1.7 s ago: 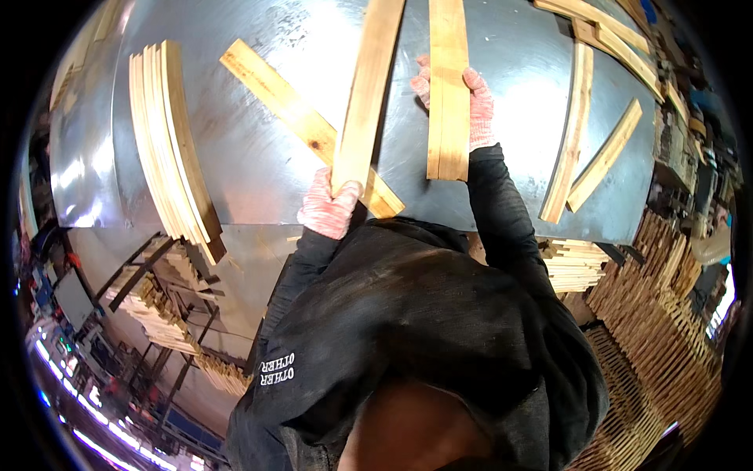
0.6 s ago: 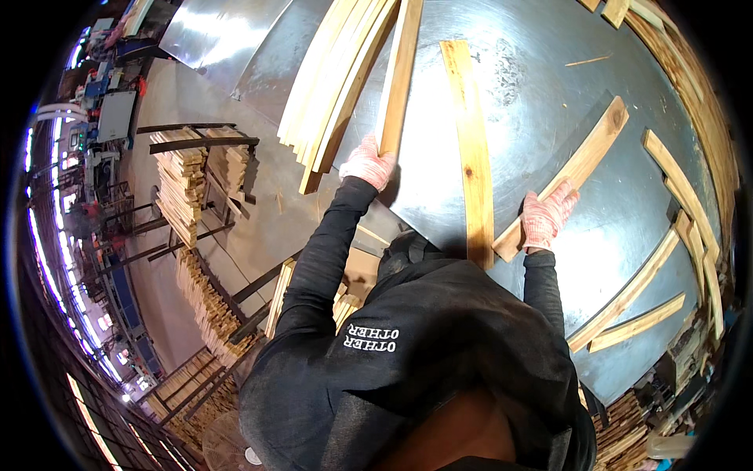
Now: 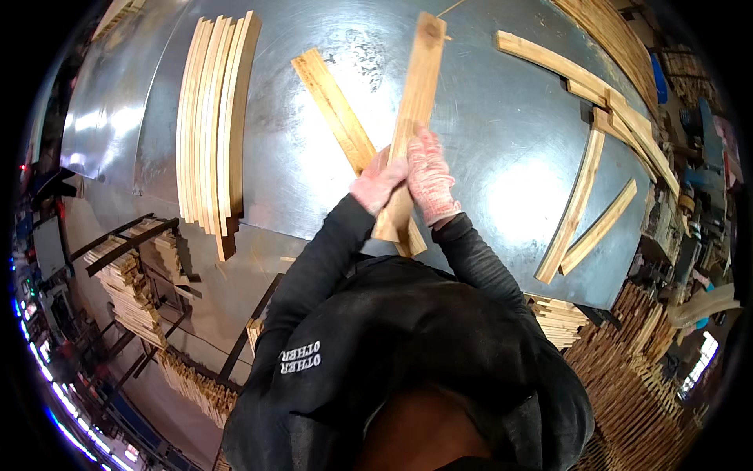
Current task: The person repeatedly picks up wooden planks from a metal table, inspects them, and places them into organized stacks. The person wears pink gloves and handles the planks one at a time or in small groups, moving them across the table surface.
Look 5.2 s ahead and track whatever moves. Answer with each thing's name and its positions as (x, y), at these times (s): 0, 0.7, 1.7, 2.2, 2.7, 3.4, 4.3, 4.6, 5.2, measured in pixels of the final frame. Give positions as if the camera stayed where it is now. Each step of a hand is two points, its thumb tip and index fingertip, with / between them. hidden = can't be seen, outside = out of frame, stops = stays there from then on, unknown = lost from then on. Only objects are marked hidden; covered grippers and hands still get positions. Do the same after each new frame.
tan plank with knot near its tip: (414, 124) (252, 122) (312, 168) (244, 116) (244, 116) (244, 116) (244, 116) hidden hidden
yellowish plank with small knots: (351, 135) (351, 135) (351, 135) (362, 156) (308, 142) (431, 123) (338, 75) stops
pale plank with large dark knot: (553, 61) (566, 62) (498, 110) (405, 122) (310, 91) stops
smooth light wooden plank: hidden hidden hidden (549, 147) (561, 136) (534, 97) (430, 99) (238, 115) (278, 36)
curved tan wooden plank: hidden hidden hidden hidden hidden hidden (492, 79) (484, 96) (522, 96)
plain curved wooden plank: hidden hidden hidden hidden hidden hidden (504, 81) (466, 83) (519, 54)
left hand: (404, 165)/(397, 142) (294, 190)/(275, 182) (322, 199)/(316, 185) (381, 188)/(333, 177) (341, 211)/(304, 178) (448, 157)/(440, 145) (395, 174)/(374, 158) (241, 186)/(211, 182) (380, 37)/(353, 18)
right hand: (410, 148)/(420, 130) (571, 81)/(582, 53) (513, 122)/(521, 87) (387, 125)/(407, 102) (488, 141)/(501, 91) (516, 129)/(549, 104) (486, 143)/(471, 130) (473, 155)/(466, 143) (524, 162)/(548, 136)

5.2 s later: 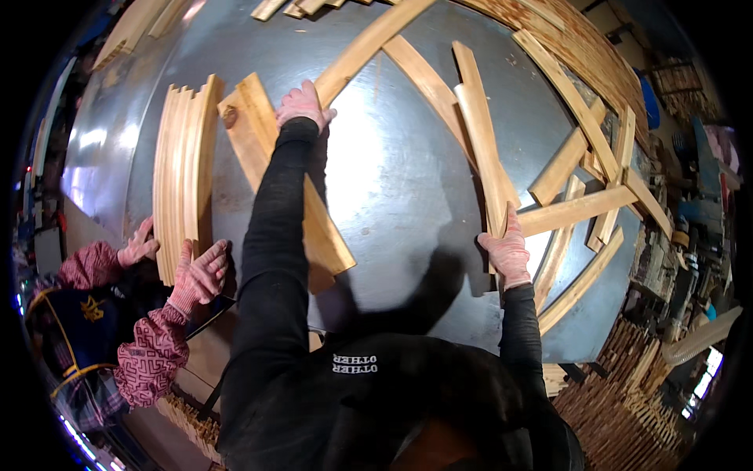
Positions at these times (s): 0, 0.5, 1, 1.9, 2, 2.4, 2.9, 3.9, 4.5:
smooth tan wooden plank: (371, 41) (363, 148) (340, 169) (199, 179) (199, 179) (199, 179) (199, 179) (199, 179) (209, 205)
curved plank with rough end: (435, 94) (462, 127) (383, 126) stops
curved tan wooden plank: (485, 159) (536, 179) (505, 141) (394, 156) (370, 154) (355, 156) (357, 181) stops
plain curved wooden plank: (480, 112) (480, 112) (480, 112) (465, 171) (424, 178) stops
pale plank with ring knot: hidden hidden hidden (578, 141) (578, 141) (494, 112) (490, 176) (439, 185) (408, 231)
reddish tan wooden plank: hidden hidden (513, 118) (513, 118) (513, 118) (479, 109) (454, 202) (126, 185) hidden
left hand: (333, 111)/(307, 91) (334, 226)/(323, 205) (348, 238)/(342, 221) (385, 212)/(381, 200) (354, 226)/(346, 213) (331, 252)/(305, 232) (457, 251)/(454, 236) (160, 209)/(137, 205) (221, 244)/(234, 225)
right hand: (483, 235)/(513, 202) (465, 193)/(493, 165) (523, 192)/(553, 160) (467, 221)/(483, 202) (493, 200)/(501, 165) (526, 153)/(520, 124) (481, 151)/(478, 148) (441, 237)/(473, 211) (294, 230)/(312, 189)

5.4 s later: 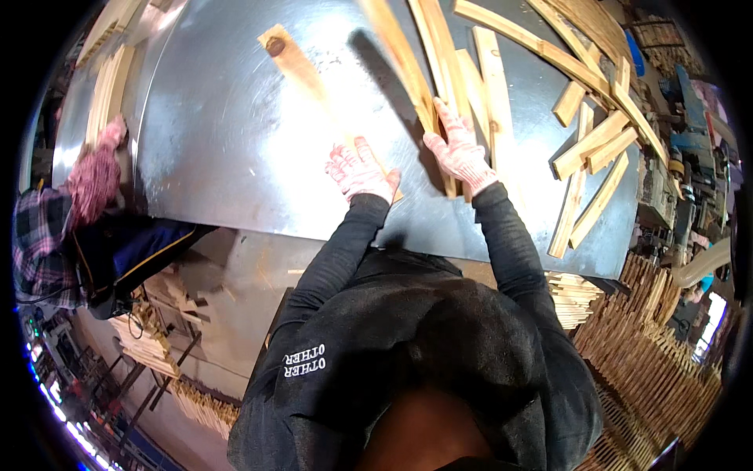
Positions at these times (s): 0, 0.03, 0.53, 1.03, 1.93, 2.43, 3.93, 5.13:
yellowish plank with small knots: (406, 71) (427, 85) (359, 129) (314, 109) (332, 113) (298, 115) hidden hidden
pale plank with large dark knot: (324, 106) (324, 101) (339, 108) (298, 111) (318, 104) (281, 105) hidden hidden
curved plank with rough end: hidden hidden hidden (409, 99) (353, 97) (367, 83) hidden hidden
curved tan wooden plank: (445, 77) (445, 77) (445, 77) (424, 96) (345, 88) (388, 64) (566, 342) hidden
plain curved wooden plank: (473, 94) (473, 94) (473, 94) (473, 94) (473, 94) (473, 94) (457, 124) (499, 181)
pale plank with ring knot: (498, 106) (498, 106) (498, 106) (498, 106) (498, 106) (498, 106) (498, 106) (494, 152)
left hand: (389, 170)/(349, 138) (386, 170)/(350, 137) (373, 173)/(379, 162) (326, 156)/(319, 150) (350, 147)/(341, 139) (317, 156)/(301, 154) (485, 121)/(446, 107) (503, 203)/(495, 206)
right hand: (427, 135)/(439, 101) (434, 134)/(445, 102) (387, 148)/(413, 119) (408, 152)/(432, 124) (353, 155)/(367, 131) (394, 146)/(391, 133) (531, 338)/(525, 343) (502, 220)/(524, 187)

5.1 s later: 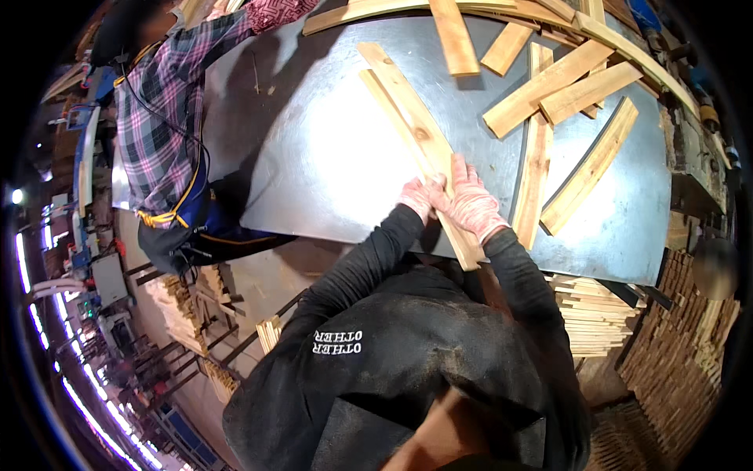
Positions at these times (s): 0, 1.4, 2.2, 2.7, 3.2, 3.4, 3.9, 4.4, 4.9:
plain curved wooden plank: (412, 153) (418, 101) (375, 145) (334, 135) stops
pale plank with ring knot: (424, 130) (357, 114) stops
pinkish wooden plank: hidden (418, 14) (371, 94) (370, 88) stops
broad golden wooden plank: hidden hidden (490, 58) (446, 109) (451, 106) (427, 90) (375, 73) (395, 100) (375, 101)
curved light wooden plank: hidden hidden hidden hidden (555, 61) (555, 61) (555, 61) (409, 54) (394, 90)
curved golden wooden plank: hidden hidden hidden hidden hidden (595, 30) (520, 28) (422, 56) (410, 81)
left hand: (440, 180)/(439, 187) (451, 143)/(444, 138) (402, 168)/(397, 173) (458, 134)/(450, 130) (460, 136)/(453, 135) (438, 145)/(437, 134) (380, 103)/(377, 108) (417, 119)/(405, 120) (401, 114)/(396, 118)
right hand: (430, 197)/(464, 157) (459, 21)/outside (418, 142)/(434, 125) (487, 90)/(517, 65) (487, 100)/(488, 84) (538, 20)/(557, 3) (554, 40)/(550, 19) (421, 72)/(435, 61) (411, 76)/(403, 90)

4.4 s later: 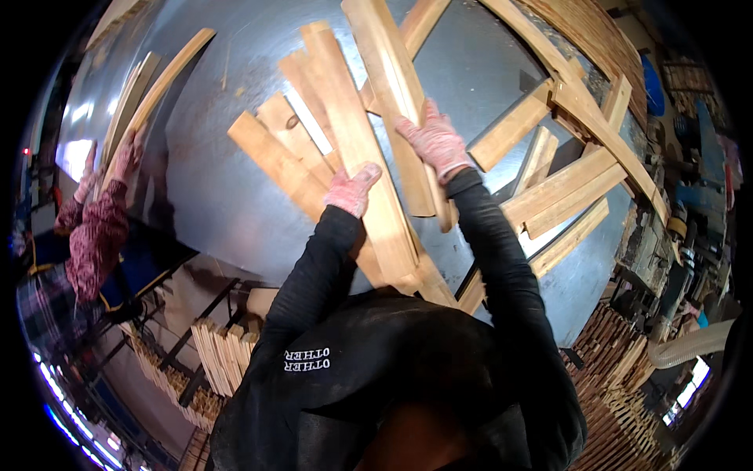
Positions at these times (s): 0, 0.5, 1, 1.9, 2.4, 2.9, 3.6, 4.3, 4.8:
broad golden wooden plank: (359, 153) (335, 145) (326, 169) (343, 148) (379, 150) (358, 150) (178, 51) hidden hidden
curved light wooden plank: (394, 100) (360, 149) hidden hidden hidden hidden hidden hidden hidden
curved golden wooden plank: (409, 100) (383, 145) (345, 139) hidden hidden hidden hidden hidden hidden
curved tan wooden plank: hidden (532, 99) (532, 99) (494, 58) (452, 114) (383, 147) (193, 19) hidden hidden
tan plank with small dark knots: hidden hidden hidden hidden hidden (601, 127) (485, 51) (436, 106) (482, 174)
left hand: (377, 175)/(364, 166) (360, 168)/(354, 162) (327, 164)/(341, 156) (348, 161)/(352, 156) (408, 174)/(398, 163) (386, 174)/(397, 169) (185, 64)/(173, 64) (419, 127)/(427, 136) (437, 216)/(431, 205)
right hand: (400, 124)/(422, 107) (387, 144)/(372, 149) (349, 148)/(366, 135) (510, 83)/(524, 54) (448, 132)/(463, 130) (405, 176)/(421, 153) (503, 108)/(524, 63) (493, 128)/(504, 121) (525, 185)/(563, 188)

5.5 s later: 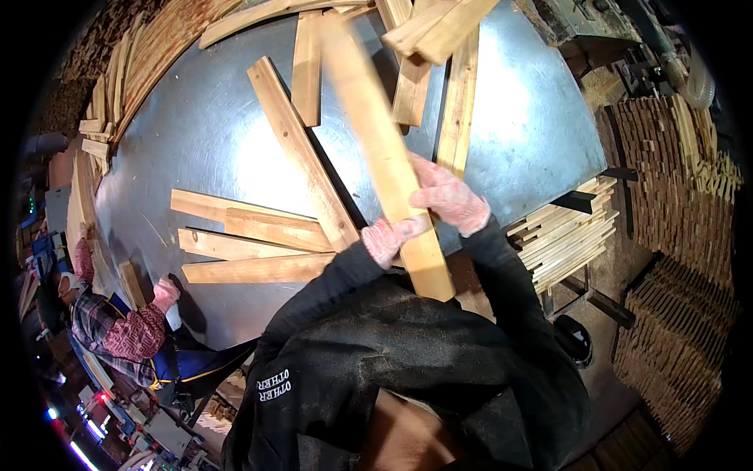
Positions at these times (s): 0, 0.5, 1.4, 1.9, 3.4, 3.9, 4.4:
tan plank with small dark knots: (304, 153) (294, 104) (353, 111) (361, 152) (239, 191) (212, 245) (203, 235)
smooth golden wooden plank: (382, 159) (297, 156) (342, 129) (356, 129) (253, 185) (225, 239) (214, 231)
streaked curved wooden plank: (377, 146) (377, 146) (403, 87) (347, 123) hidden hidden hidden
long curved knotty plank: hidden hidden (500, 96) (509, 101) (377, 131) (415, 148) (508, 103)
reddish streaked wooden plank: hidden hidden (478, 69) (478, 69) (478, 69) (405, 153) (489, 141)
left hand: (408, 208)/(404, 186) (337, 209)/(334, 190) (365, 170)/(364, 166) (379, 192)/(380, 181) (279, 255)/(250, 249) (249, 295)/(230, 296) (243, 276)/(216, 274)
right hand: (417, 188)/(399, 149) (403, 44)/(469, 41) (400, 179)/(418, 142) (498, 117)/(516, 103) (392, 199)/(404, 150) (436, 239)/(449, 181) (481, 161)/(517, 142)

